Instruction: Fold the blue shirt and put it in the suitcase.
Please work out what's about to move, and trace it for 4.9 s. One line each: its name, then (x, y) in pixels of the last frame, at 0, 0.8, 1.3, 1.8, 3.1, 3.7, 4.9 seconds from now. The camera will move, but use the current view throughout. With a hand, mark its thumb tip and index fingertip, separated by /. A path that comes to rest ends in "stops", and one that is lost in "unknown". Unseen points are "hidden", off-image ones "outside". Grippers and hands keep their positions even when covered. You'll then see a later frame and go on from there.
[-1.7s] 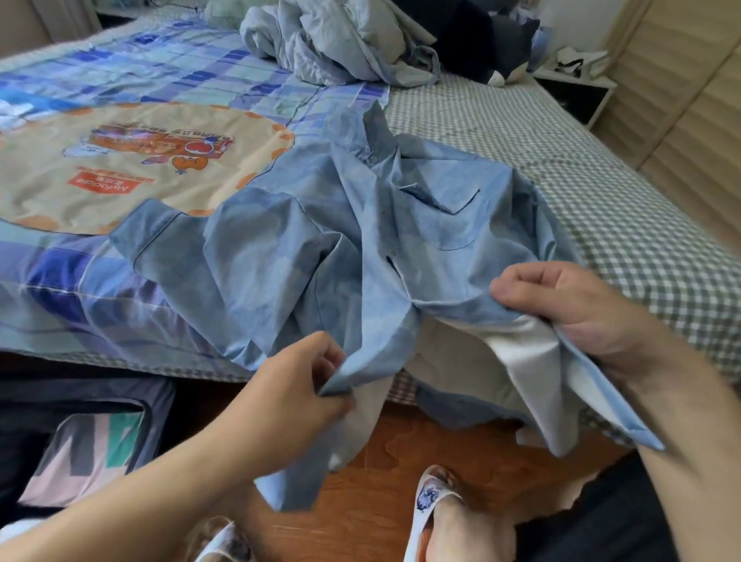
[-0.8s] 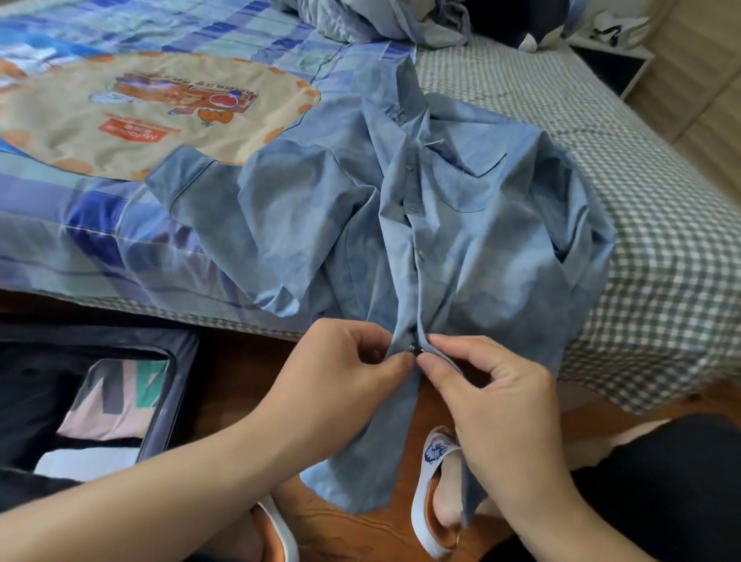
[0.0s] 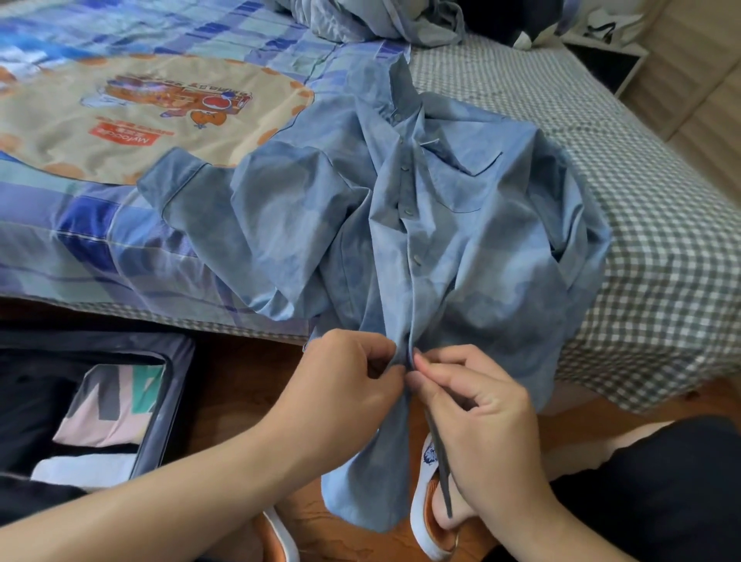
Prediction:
light blue button-up shirt: (411, 246) (382, 218) (405, 200) (413, 229) (390, 243) (388, 251) (386, 255)
left hand: (404, 369)/(384, 391) (221, 194)/(217, 193) outside/(322, 8) (373, 87)/(392, 34) (367, 131)/(371, 160) (341, 153)/(345, 106) (357, 120)/(341, 135)
right hand: (406, 378)/(404, 365) (451, 103)/(453, 105) (540, 122)/(528, 129) (385, 190)/(465, 152) (498, 164)/(472, 169) (482, 187)/(460, 190) (477, 159)/(483, 152)

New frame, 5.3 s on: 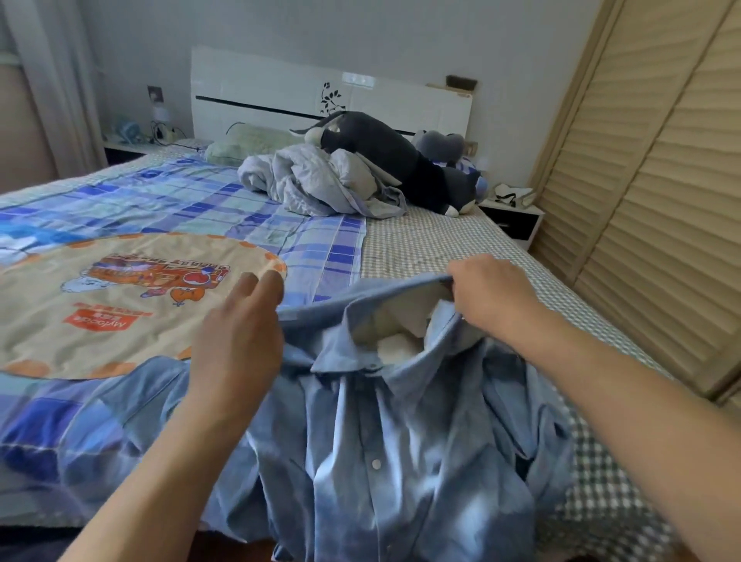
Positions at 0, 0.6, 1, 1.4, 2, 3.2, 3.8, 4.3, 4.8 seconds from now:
light blue button-up shirt: (370, 440) (417, 376) outside hidden outside outside (715, 90) outside outside
left hand: (268, 305)/(271, 303) (400, 277)/(413, 276) outside unknown
right hand: (458, 282)/(457, 286) (420, 270)/(410, 279) outside outside outside outside outside outside outside

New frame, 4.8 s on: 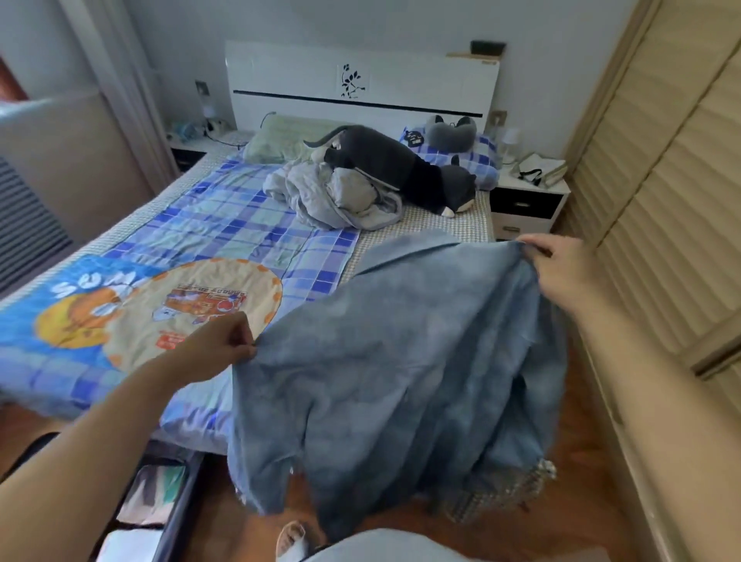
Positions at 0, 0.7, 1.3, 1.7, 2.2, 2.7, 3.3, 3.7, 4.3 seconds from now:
light blue button-up shirt: (405, 377) (354, 402) (341, 351) (347, 308) (347, 331) (337, 359) (365, 302) (366, 318) (359, 325)
left hand: (250, 354)/(243, 348) (186, 315)/(181, 320) (213, 239)/(203, 245) (303, 256)/(297, 244) (265, 319)/(253, 322) (240, 385)/(230, 374) (415, 349)/(416, 320) (423, 336)/(424, 330) (403, 346)/(395, 333)
right hand: (524, 245)/(513, 238) (476, 289)/(466, 285) (436, 242)/(452, 253) (398, 256)/(410, 240) (397, 362)/(409, 372) (441, 391)/(458, 380) (571, 355)/(586, 340) (525, 361)/(521, 360) (489, 344)/(502, 340)

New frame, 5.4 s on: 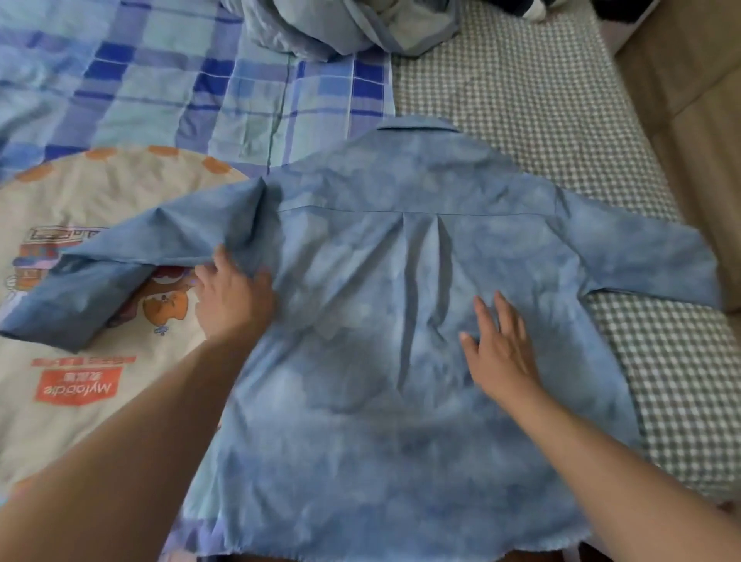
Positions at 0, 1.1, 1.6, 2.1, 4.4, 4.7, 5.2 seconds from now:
light blue button-up shirt: (417, 336) (260, 252) (283, 250) (284, 251) (371, 303) (402, 288) (410, 327)
left hand: (263, 269)/(224, 257) outside outside outside outside (449, 141)/(449, 130) (246, 305)/(223, 297)
right hand: (465, 338)/(481, 303) (213, 287)/(219, 234) (241, 227)/(259, 201) (257, 290)/(245, 276) (255, 207)/(275, 215) (527, 164)/(459, 180) (511, 371)/(511, 366)

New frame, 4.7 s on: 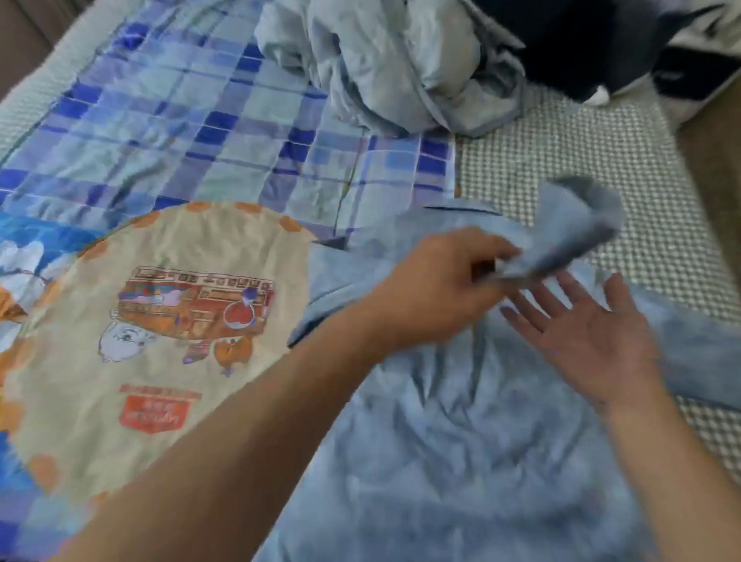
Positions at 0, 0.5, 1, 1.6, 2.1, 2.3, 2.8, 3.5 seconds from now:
light blue button-up shirt: (463, 400) (450, 401) (428, 369) (417, 357) (395, 376) (397, 384) (406, 398) (403, 399)
left hand: (518, 281)/(518, 266) (303, 359)/(283, 348) (288, 357)/(283, 365) (299, 310)/(287, 328) (245, 373)/(229, 386) (198, 480)/(193, 505) (261, 343)/(262, 340) (376, 328)/(380, 288)
right hand: (585, 281)/(516, 283) (552, 465)/(552, 458) (338, 253)/(349, 243) (338, 221)/(333, 211) (374, 306)/(392, 283) (430, 383)/(450, 395) (485, 413)/(473, 447) (504, 448)/(537, 440)

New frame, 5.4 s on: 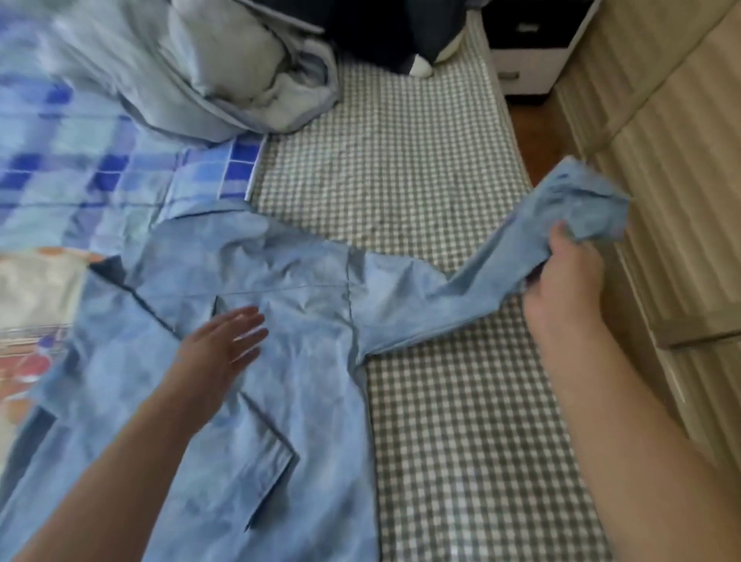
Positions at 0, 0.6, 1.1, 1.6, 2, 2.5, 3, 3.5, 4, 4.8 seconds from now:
light blue button-up shirt: (214, 406) (182, 443) (191, 436) (211, 413) (205, 408) (203, 420) (164, 428) (204, 457) (228, 425) (201, 384)
left hand: (247, 325)/(261, 313) (64, 464)/(65, 473) (87, 528)/(76, 537) (108, 428)/(93, 441) (220, 420)/(206, 390) (40, 561)/outside outside (6, 425)/outside (43, 442)/(45, 472) (61, 447)/(34, 432)
right hand: (563, 216)/(547, 215) (326, 424)/(331, 379) (380, 376)/(388, 341) (320, 244)/(332, 248) (324, 278)/(337, 253) (327, 322)/(340, 326) (345, 363)/(350, 363) (354, 441)/(377, 422) (254, 282)/(241, 255) (216, 346)/(214, 315)

